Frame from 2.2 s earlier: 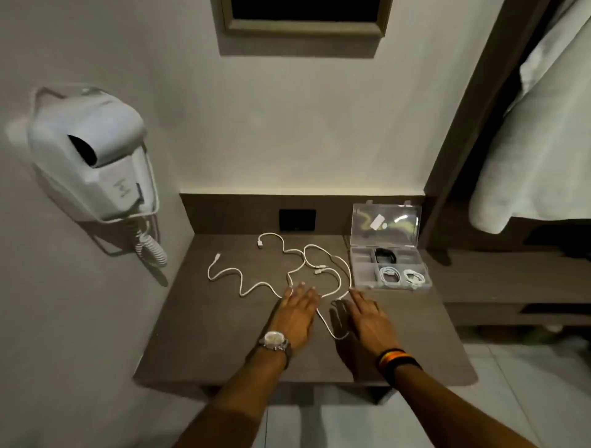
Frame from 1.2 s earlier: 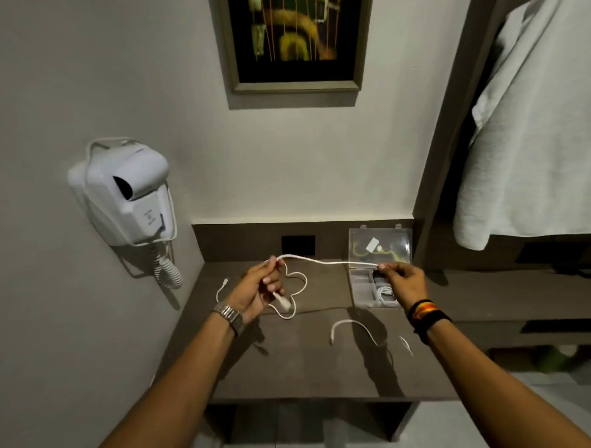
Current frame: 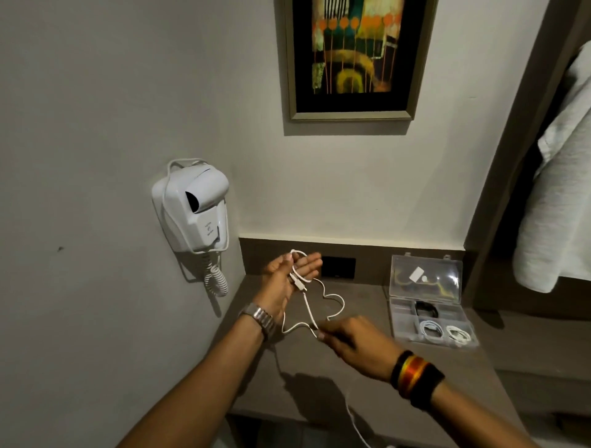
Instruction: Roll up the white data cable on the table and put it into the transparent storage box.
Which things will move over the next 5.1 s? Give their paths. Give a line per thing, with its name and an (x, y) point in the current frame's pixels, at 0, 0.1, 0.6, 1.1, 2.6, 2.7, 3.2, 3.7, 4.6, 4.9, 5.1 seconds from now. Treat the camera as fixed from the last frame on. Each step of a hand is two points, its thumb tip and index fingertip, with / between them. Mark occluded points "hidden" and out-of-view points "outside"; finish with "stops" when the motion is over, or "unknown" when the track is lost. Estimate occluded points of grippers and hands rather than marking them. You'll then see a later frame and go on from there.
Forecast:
white data cable: (306, 297) (306, 304) (330, 282) (322, 292) (300, 290) (311, 290) (322, 303) (320, 308) (297, 320) (284, 323) (290, 323)
left hand: (293, 254)/(306, 259) (301, 265)/(308, 279) (319, 269)/(330, 283) (315, 287)/(320, 306) (299, 278)/(305, 290) (308, 282)/(312, 298) (326, 295)/(328, 303) (315, 288)/(312, 301) (296, 296)/(296, 312) (287, 303)/(286, 315) (272, 307)/(287, 313)
right hand: (317, 333)/(314, 337) (323, 314)/(319, 313) (344, 276)/(340, 277) (331, 277)/(335, 276) (312, 313)/(306, 304) (325, 297)/(318, 292) (338, 282)/(335, 283) (329, 289)/(319, 294) (300, 299)/(302, 291) (299, 311)/(299, 309) (303, 322)/(303, 315)

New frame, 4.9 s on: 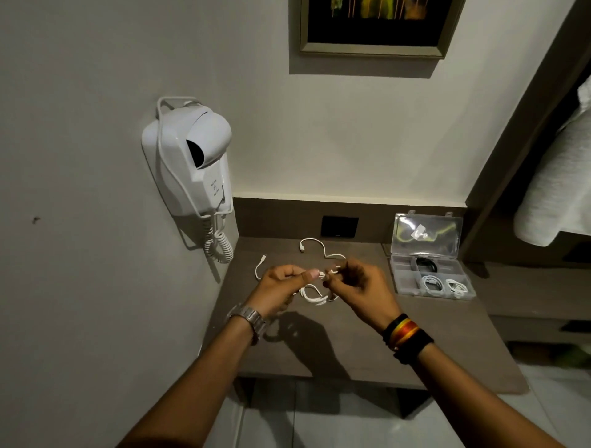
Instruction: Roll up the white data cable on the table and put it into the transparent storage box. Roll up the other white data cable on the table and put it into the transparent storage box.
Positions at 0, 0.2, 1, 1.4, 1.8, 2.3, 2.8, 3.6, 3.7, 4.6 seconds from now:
white data cable: (315, 291) (318, 291) (418, 271) (415, 279) (415, 276) (415, 282) stops
white data cable: (324, 249) (324, 249) (324, 249) (324, 249) (324, 249) (324, 249) (324, 249) (324, 249) (367, 240) (387, 294)
left hand: (314, 270)/(312, 282) (292, 273)/(308, 279) (413, 270)/(405, 265) (411, 278)/(402, 282) (415, 278)/(406, 273) (410, 280)/(400, 281) (400, 281)/(398, 283) (337, 289)/(330, 288) (340, 282)/(337, 282) (336, 262)/(338, 277)
right hand: (329, 277)/(328, 276) (331, 289)/(330, 281) (428, 271)/(428, 266) (420, 274)/(420, 271) (426, 272)/(423, 266) (423, 281)/(420, 277) (419, 284)/(416, 279) (369, 274)/(358, 257) (357, 279)/(342, 262) (414, 291)/(416, 282)

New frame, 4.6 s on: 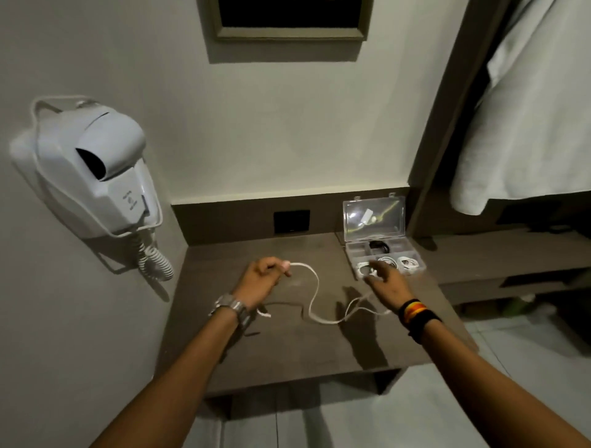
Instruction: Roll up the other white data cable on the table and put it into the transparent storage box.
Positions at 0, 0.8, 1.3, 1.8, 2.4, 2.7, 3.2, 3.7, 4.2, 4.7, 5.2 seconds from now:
white data cable: (312, 300) (323, 272) (304, 249) (303, 246) (300, 256) (265, 257) (267, 252) (288, 265) (308, 272) (304, 273) (309, 277)
left hand: (284, 261)/(288, 276) (315, 230)/(326, 236) (283, 217)/(298, 220) (294, 232)/(304, 243) (292, 241)/(305, 253) (255, 230)/(268, 238) (249, 237)/(265, 238) (285, 253)/(292, 265) (303, 262)/(314, 273) (294, 258)/(304, 266) (302, 262)/(301, 272)
right hand: (365, 277)/(367, 268) (337, 275)/(328, 276) (318, 276)/(311, 282) (321, 244)/(320, 254) (313, 247)/(315, 256) (304, 292)/(294, 293) (304, 281)/(300, 291) (307, 285)/(294, 276) (318, 257)/(318, 254) (311, 253)/(312, 252) (311, 247)/(302, 252)

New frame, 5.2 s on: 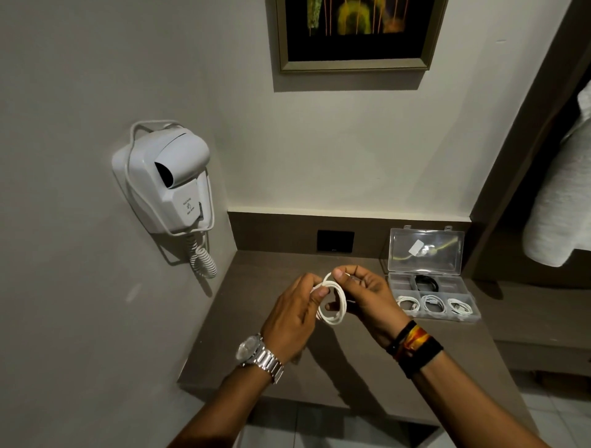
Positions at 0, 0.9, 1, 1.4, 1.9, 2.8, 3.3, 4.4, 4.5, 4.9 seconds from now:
white data cable: (331, 302) (321, 308) (322, 308) (322, 310) (317, 313) (375, 317) (384, 303) (351, 292) (353, 291) (358, 288)
left hand: (325, 286)/(325, 295) (314, 293)/(305, 303) (317, 296)/(305, 304) (316, 293)/(303, 306) (314, 300)/(298, 312) (368, 320)/(359, 316) (384, 309)/(378, 303) (349, 283)/(338, 305) (349, 279)/(342, 300) (351, 275)/(362, 288)
right hand: (336, 272)/(329, 275) (332, 287)/(319, 299) (332, 298)/(322, 298) (324, 322)/(326, 287) (335, 294)/(333, 293) (385, 303)/(386, 302) (395, 290)/(395, 290) (381, 269)/(379, 271) (382, 269)/(382, 269) (372, 281)/(367, 279)

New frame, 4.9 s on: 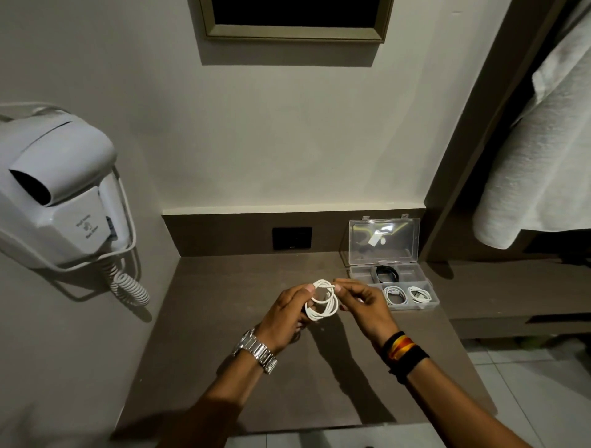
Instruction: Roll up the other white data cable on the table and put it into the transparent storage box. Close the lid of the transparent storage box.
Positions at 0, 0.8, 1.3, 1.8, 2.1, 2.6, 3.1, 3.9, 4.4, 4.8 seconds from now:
white data cable: (321, 300) (309, 304) (319, 300) (314, 295) (319, 301) (358, 300) (372, 273) (360, 282) stops
left hand: (313, 287)/(326, 302) (299, 290)/(310, 304) (312, 290)/(306, 311) (305, 286)/(308, 302) (308, 296)/(303, 315) (349, 287)/(346, 304) (359, 263)/(360, 268) (361, 273)/(360, 270) (362, 279)/(353, 281) (359, 273)/(351, 269)
right hand: (336, 289)/(330, 286) (323, 306)/(316, 284) (339, 273)/(348, 266) (317, 302)/(308, 294) (325, 312)/(325, 286) (365, 299)/(363, 284) (387, 270)/(385, 268) (372, 272)/(368, 261) (371, 274)/(373, 263) (369, 273)/(371, 266)

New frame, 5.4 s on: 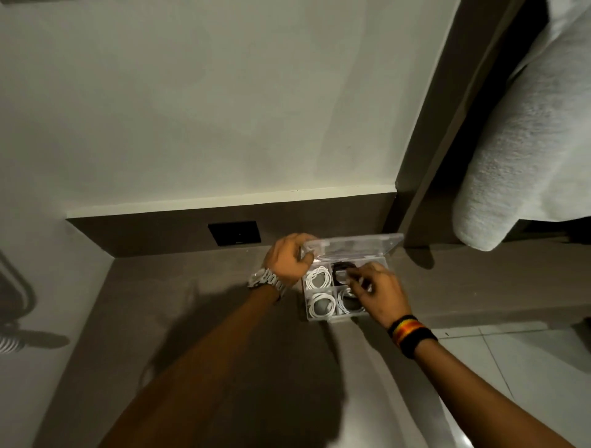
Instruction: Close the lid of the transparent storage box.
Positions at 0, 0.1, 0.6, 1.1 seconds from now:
transparent storage box lid: (352, 247) (356, 261) (348, 285) (348, 274)
left hand: (313, 252)/(316, 242) (313, 269)/(321, 259) (331, 320)/(334, 287) (331, 303)/(337, 275)
right hand: (350, 279)/(348, 272) (371, 279)/(369, 269) (375, 313)/(368, 286) (382, 312)/(375, 283)

